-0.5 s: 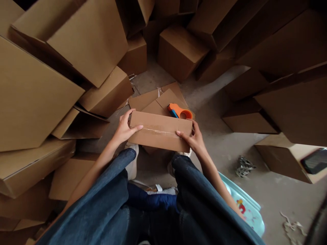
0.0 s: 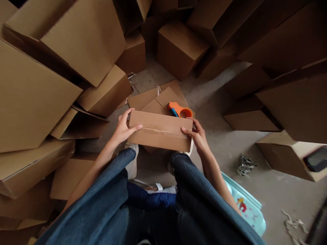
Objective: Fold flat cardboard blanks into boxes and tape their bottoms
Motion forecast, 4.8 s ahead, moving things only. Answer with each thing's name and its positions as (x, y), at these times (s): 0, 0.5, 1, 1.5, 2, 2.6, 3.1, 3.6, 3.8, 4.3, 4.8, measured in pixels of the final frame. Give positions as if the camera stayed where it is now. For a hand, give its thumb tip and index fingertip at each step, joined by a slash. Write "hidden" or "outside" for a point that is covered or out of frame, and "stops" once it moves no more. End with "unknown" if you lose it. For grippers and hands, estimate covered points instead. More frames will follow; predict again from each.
small taped cardboard box: (160, 131) (160, 132) (160, 132) (160, 131) (160, 131) (160, 131) (161, 132) (157, 133) (149, 135) (141, 135) (141, 136)
left hand: (141, 126)/(134, 109) (140, 126)/(134, 109) (141, 126)/(135, 109) (142, 126)/(135, 109) (142, 126)/(135, 109) (142, 126)/(135, 109) (141, 126)/(135, 109) (133, 126)/(132, 120) (123, 125)/(124, 122) (109, 125)/(112, 127) unknown

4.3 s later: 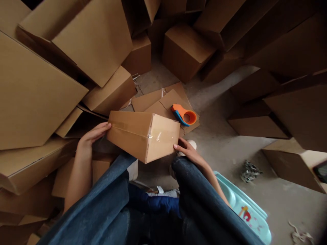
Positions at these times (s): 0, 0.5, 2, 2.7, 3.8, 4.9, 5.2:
small taped cardboard box: (145, 136) (144, 138) (152, 138) hidden (219, 82) stops
right hand: (174, 145)/(170, 136) (172, 148)/(167, 143) (181, 150)/(173, 144) unknown

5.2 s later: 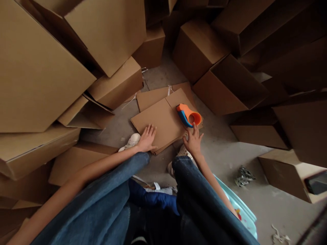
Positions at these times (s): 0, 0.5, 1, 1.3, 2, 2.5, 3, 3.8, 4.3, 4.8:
orange and blue tape dispenser: (189, 116) (189, 116) (188, 116) (188, 116) (189, 115) (189, 116) (187, 118) (185, 126) (213, 129) (212, 129)
folding cardboard box blank: (165, 120) (165, 120) (165, 120) (165, 120) (165, 120) (165, 120) (165, 120) (163, 121) (163, 123) (170, 110)
left hand: (155, 146)/(154, 127) (155, 152)/(155, 131) (156, 152)/(155, 131) (157, 152)/(155, 130) (157, 152)/(155, 131) (156, 152)/(155, 131) (156, 152)/(154, 131) (151, 152)/(153, 130) (142, 150)/(151, 132) (142, 137)/(149, 122)
right hand: (185, 137)/(185, 129) (185, 138)/(184, 131) (183, 138)/(183, 129) (182, 138)/(183, 129) (180, 135)/(183, 129) (180, 137)/(182, 129) (179, 138)/(181, 131) (182, 137)/(183, 134) (204, 139)/(204, 139) (203, 135)/(202, 136)

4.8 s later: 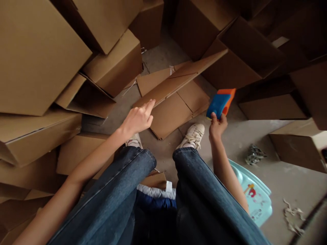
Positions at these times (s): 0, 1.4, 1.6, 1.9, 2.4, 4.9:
orange and blue tape dispenser: (221, 104) (197, 100) stops
folding cardboard box blank: (176, 82) (178, 96) (178, 103) (171, 113) (173, 113) hidden
left hand: (148, 115)/(154, 100) (178, 154)/(185, 114) (186, 164)/(190, 123) (180, 145)/(177, 118) (189, 141)/(168, 107) (102, 134)/(104, 134)
right hand: (211, 112)/(210, 114) (177, 110)/(187, 82) (177, 117)/(184, 90) (172, 120)/(174, 99) (174, 117)/(176, 100) unknown

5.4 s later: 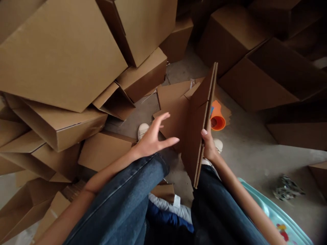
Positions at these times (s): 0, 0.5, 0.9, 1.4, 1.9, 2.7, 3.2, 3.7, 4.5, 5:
folding cardboard box blank: hidden (198, 125) (198, 125) (202, 126) (194, 127) (179, 143) (193, 130) (195, 127) (190, 124) (190, 124)
left hand: (176, 138)/(170, 113) (205, 148)/(188, 109) (201, 146)/(189, 109) (178, 133)/(180, 105) (170, 126)/(157, 95) (150, 113)/(150, 105) (156, 114)/(158, 104) (161, 116)/(164, 102) (167, 110)/(166, 106) (166, 111)/(163, 102)

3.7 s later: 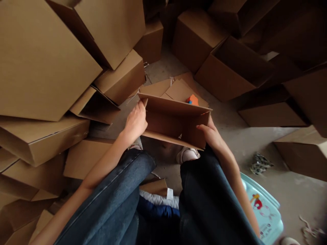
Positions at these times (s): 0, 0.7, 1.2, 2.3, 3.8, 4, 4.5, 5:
folding cardboard box blank: (174, 122) (169, 120) (170, 119) (170, 119) (168, 118) stops
left hand: (141, 115)/(143, 102) (146, 109)/(146, 105) (146, 110)/(143, 102) (149, 112)/(142, 100) (150, 112)/(143, 101) (150, 112)/(143, 101) (145, 108)/(142, 102) (141, 99)/(139, 89)
right hand: (196, 122)/(198, 106) (188, 115)/(199, 101) (190, 119)/(197, 107) (184, 118)/(197, 107) (162, 138)/(174, 137) (162, 136)/(173, 135) (161, 121)/(169, 119) (166, 115)/(169, 119)

